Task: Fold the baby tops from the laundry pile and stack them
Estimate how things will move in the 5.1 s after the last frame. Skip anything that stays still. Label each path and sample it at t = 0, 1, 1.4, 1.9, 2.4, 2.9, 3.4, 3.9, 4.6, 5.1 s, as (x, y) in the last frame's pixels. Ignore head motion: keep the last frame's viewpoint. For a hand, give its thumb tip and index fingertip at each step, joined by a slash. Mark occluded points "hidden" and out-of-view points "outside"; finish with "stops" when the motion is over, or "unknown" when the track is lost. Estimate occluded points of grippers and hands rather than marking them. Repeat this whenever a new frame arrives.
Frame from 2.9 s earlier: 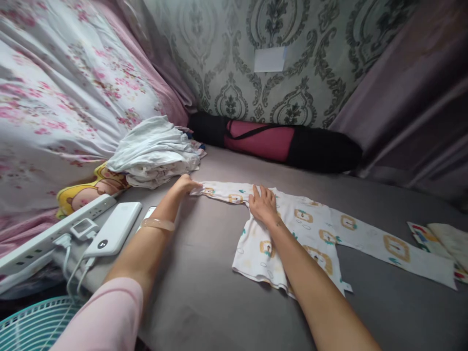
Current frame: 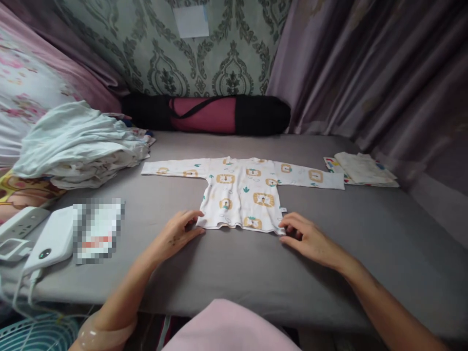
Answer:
right hand: (283, 233)/(279, 229) (274, 213)/(277, 221) (242, 184)/(239, 173) (250, 222)/(241, 205) (267, 265)/(251, 247) (284, 184)/(280, 185) (287, 180)/(282, 180) (260, 177)/(253, 171) (264, 221)/(256, 203) (205, 227)/(208, 230)

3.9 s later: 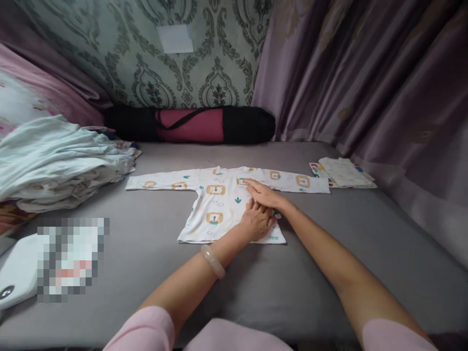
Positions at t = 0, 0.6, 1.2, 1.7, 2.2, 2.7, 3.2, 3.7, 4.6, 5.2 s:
left hand: (277, 220)/(274, 208) (217, 220)/(222, 216) (191, 192)/(197, 191) (194, 189)/(198, 190) (188, 185)/(196, 186) (216, 197)/(215, 186) (208, 221)/(210, 201) (217, 210)/(219, 204) (206, 230)/(212, 216) (215, 226)/(216, 207)
right hand: (250, 186)/(243, 181) (255, 231)/(247, 213) (195, 244)/(198, 246) (183, 236)/(185, 240) (183, 247)/(182, 250) (219, 187)/(216, 180) (220, 230)/(214, 213) (240, 214)/(233, 211) (258, 241)/(250, 241) (237, 256)/(223, 240)

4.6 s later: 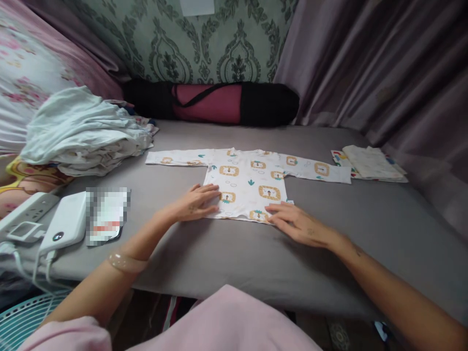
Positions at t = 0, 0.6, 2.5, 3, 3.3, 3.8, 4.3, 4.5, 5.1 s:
right hand: (271, 221)/(262, 220) (249, 231)/(236, 216) (323, 158)/(326, 156) (342, 174)/(355, 175) (349, 162)/(350, 164) (346, 108)/(343, 118) (294, 112)/(290, 118) (281, 119)/(277, 124) (234, 150)/(234, 150)

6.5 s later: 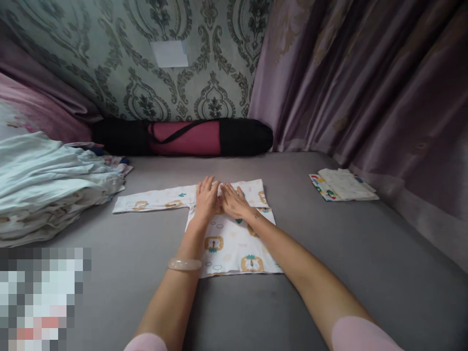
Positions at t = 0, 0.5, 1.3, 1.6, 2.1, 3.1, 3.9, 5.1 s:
right hand: (221, 197)/(221, 186) (229, 196)/(234, 184) (247, 192)/(254, 182) (250, 192)/(257, 183) (265, 192)/(271, 186) (247, 197)/(250, 185) (244, 193)/(251, 184) (228, 207)/(227, 203)

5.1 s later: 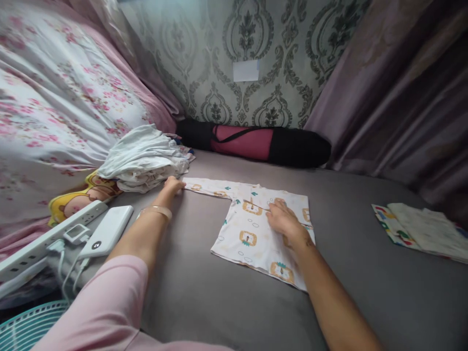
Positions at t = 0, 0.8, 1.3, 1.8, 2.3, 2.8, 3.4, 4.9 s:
left hand: (186, 184)/(182, 179) (204, 147)/(200, 147) (258, 155)/(253, 157) (276, 199)/(276, 181) (234, 200)/(238, 196) unknown
right hand: (267, 211)/(265, 207) (228, 207)/(231, 199) (253, 192)/(247, 193) (300, 189)/(284, 191) (292, 197)/(291, 196) (280, 190)/(276, 186) (243, 181)/(245, 182) (253, 195)/(255, 186)

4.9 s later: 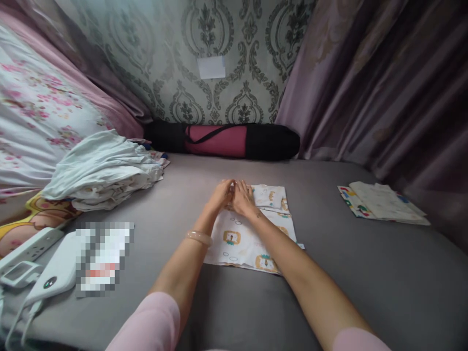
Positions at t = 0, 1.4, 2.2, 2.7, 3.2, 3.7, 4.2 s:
left hand: (228, 191)/(236, 182) (235, 193)/(231, 185) (233, 204)/(229, 193) (228, 205)/(224, 188) (220, 201)/(219, 186) (219, 196)/(220, 186) (225, 201)/(221, 188)
right hand: (233, 194)/(234, 184) (272, 199)/(277, 190) (254, 194)/(259, 183) (240, 194)/(243, 183) (227, 194)/(230, 185) (221, 195)/(222, 184) (250, 237)/(248, 217)

